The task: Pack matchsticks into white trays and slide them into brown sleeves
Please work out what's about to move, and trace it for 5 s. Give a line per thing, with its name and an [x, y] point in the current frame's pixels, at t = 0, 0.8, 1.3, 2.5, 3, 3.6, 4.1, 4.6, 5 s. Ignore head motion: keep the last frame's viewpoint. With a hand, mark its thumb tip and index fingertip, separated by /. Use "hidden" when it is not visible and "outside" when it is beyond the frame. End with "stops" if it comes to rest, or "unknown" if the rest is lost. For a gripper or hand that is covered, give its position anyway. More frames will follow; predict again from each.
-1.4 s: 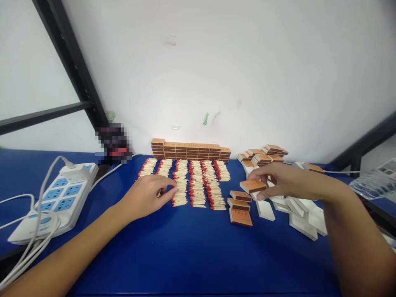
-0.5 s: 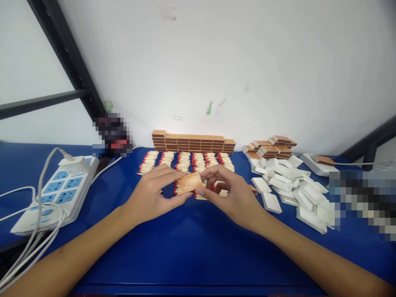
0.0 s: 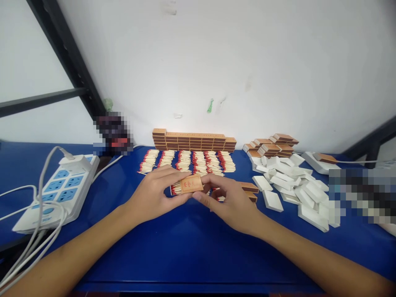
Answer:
brown matchbox sleeve: [192, 184] [201, 177] [240, 136] [230, 137] stops
white matchbox tray: [178, 189] [181, 182] [179, 184] [180, 183] [179, 183] [179, 182] [145, 176] [132, 187] [142, 175]
bunch of red-tipped matchsticks: [178, 188] [182, 181] [180, 183] [180, 182] [179, 182] [179, 181] [145, 175] [133, 185] hidden
left hand: [192, 191]/[195, 176] [189, 192]/[187, 172] [185, 191]/[186, 176] [184, 189]/[185, 175] [184, 190]/[184, 176] [183, 189]/[183, 175] [152, 184]/[152, 171] [138, 193]/[144, 186] [146, 178]/[149, 176]
right hand: [194, 195]/[196, 192] [205, 175]/[214, 185] [241, 133]/[247, 144] [231, 145]/[238, 142] [230, 149]/[234, 150] [231, 149]/[235, 149] [248, 149]/[248, 148] stops

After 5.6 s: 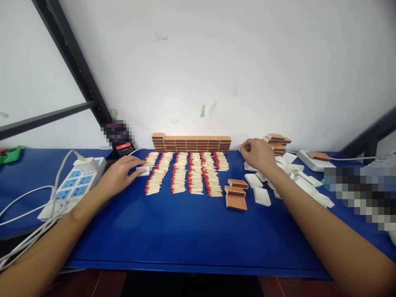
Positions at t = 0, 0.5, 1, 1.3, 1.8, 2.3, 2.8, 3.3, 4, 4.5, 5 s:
brown matchbox sleeve: [238, 183] [238, 183] [238, 183] [238, 183] [238, 183] [238, 183] [219, 170] [194, 172] [205, 161] [218, 150] [218, 151]
white matchbox tray: [143, 171] [143, 170] [141, 163] [175, 161] [202, 169] hidden hidden hidden hidden hidden hidden
white matchbox tray: hidden hidden hidden hidden hidden hidden hidden [185, 173] [186, 173] [134, 185] [136, 192]
bunch of red-tipped matchsticks: hidden hidden hidden hidden hidden hidden hidden hidden [186, 172] [134, 185] [136, 191]
left hand: [146, 171]/[147, 164] [145, 175]/[147, 163] [143, 170]/[144, 156] [176, 169]/[181, 151] [197, 178]/[205, 162] [189, 177]/[197, 170] [193, 184]/[195, 170] [191, 180]/[191, 167] [189, 180]/[185, 166] [139, 192]/[141, 180] [142, 199]/[142, 188]
right hand: [242, 148]/[242, 150] [243, 148]/[243, 150] [243, 146]/[242, 147] [207, 159]/[205, 160] [200, 171]/[204, 171] unknown

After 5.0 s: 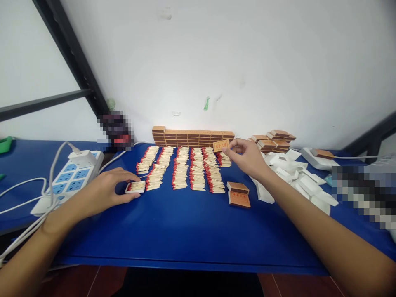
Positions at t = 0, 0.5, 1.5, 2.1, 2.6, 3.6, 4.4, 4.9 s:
brown matchbox sleeve: [222, 146] [221, 145] [222, 145] [223, 144] [224, 144] [225, 142] [227, 141] [241, 130]
white matchbox tray: [136, 187] [135, 188] [136, 187] [138, 176] [138, 171] [137, 175] [136, 165] [173, 156]
bunch of red-tipped matchsticks: [136, 186] [135, 187] [136, 186] hidden hidden hidden [137, 176] [137, 176]
left hand: [141, 194]/[141, 183] [142, 197]/[142, 174] [140, 195]/[142, 185] [137, 179]/[143, 174] [140, 173]/[143, 168] [141, 181]/[145, 169] [141, 173]/[139, 158] [180, 162]/[179, 148]
right hand: [222, 150]/[230, 153] [222, 149]/[230, 152] [222, 149]/[231, 152] [223, 148]/[232, 151] [225, 147]/[233, 150] [225, 146]/[233, 149] [226, 145]/[233, 149] [242, 129]/[242, 138]

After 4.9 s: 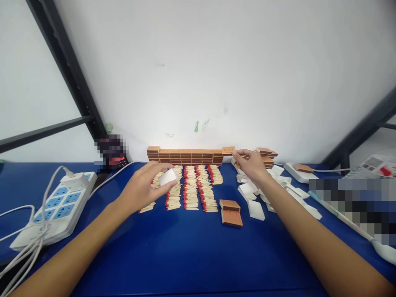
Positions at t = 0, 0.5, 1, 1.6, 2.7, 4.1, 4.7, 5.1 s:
brown matchbox sleeve: [228, 150] [170, 146] [165, 149] stops
brown matchbox sleeve: [230, 205] [230, 205] [230, 205] [230, 205] [230, 205] [183, 188] [200, 173] [201, 172]
white matchbox tray: [167, 177] [174, 199] [174, 202] [173, 199] [241, 177] hidden hidden hidden
white matchbox tray: hidden hidden hidden hidden hidden [170, 193] [130, 211] [122, 216]
bunch of red-tipped matchsticks: hidden hidden hidden hidden hidden [168, 192] [130, 210] [121, 215]
left hand: [174, 182]/[172, 169] [182, 204]/[183, 191] [182, 206]/[182, 191] [180, 203]/[180, 188] [177, 195]/[180, 184] [180, 196]/[178, 185] [136, 217]/[139, 206] [122, 224]/[132, 210]
right hand: [229, 150]/[231, 157] [174, 146]/[177, 150] [168, 148]/[171, 152] [166, 149]/[170, 151] [240, 182]/[242, 176] [182, 197]/[189, 196] [199, 174]/[208, 180] [200, 173]/[208, 178]

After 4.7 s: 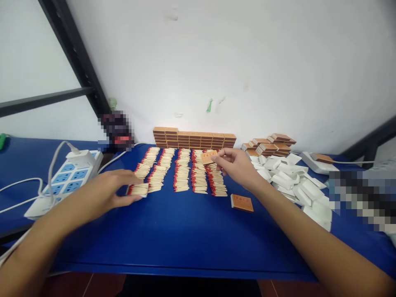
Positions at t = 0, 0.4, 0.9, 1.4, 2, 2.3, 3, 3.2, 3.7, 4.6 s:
brown matchbox sleeve: [210, 157] [211, 156] [213, 155] [213, 155] [213, 155] [214, 153] [216, 152] [216, 152] [216, 153] [225, 136]
white matchbox tray: [138, 191] [129, 194] [131, 194] [133, 190] [134, 183] [133, 184] [132, 182] [129, 181] [124, 207] [177, 143]
bunch of red-tipped matchsticks: [138, 189] [129, 193] [131, 193] hidden hidden hidden hidden [133, 187] stops
left hand: [144, 196]/[147, 186] [130, 202]/[139, 189] [130, 202]/[140, 189] [127, 199]/[139, 187] [132, 181]/[145, 168] [133, 189]/[138, 175] [132, 189]/[139, 175] [128, 187]/[137, 171] [121, 212]/[136, 197] [174, 149]/[181, 149]
right hand: [210, 157]/[219, 164] [211, 156]/[219, 162] [214, 154]/[222, 161] [214, 154]/[222, 161] [215, 154]/[222, 160] [216, 152]/[222, 159] [218, 151]/[224, 158] [218, 151]/[223, 158] [217, 152]/[224, 158] [226, 133]/[228, 144]

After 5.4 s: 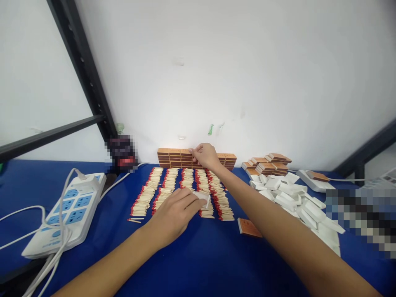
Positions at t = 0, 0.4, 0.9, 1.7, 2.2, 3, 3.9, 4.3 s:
brown matchbox sleeve: [250, 228] [250, 228] [250, 228] [217, 216] [210, 210] [204, 195] [201, 150] [199, 151]
white matchbox tray: hidden hidden hidden [209, 216] [202, 211] [192, 203] [195, 205] [195, 206]
left hand: [193, 205]/[207, 204] [198, 204]/[210, 200] [204, 213]/[213, 204] [212, 227]/[211, 208] [205, 217]/[202, 202] [204, 208]/[200, 190] [203, 210]/[199, 196] [205, 213]/[199, 198]
right hand: [187, 149]/[194, 155] [203, 190]/[206, 198] unknown

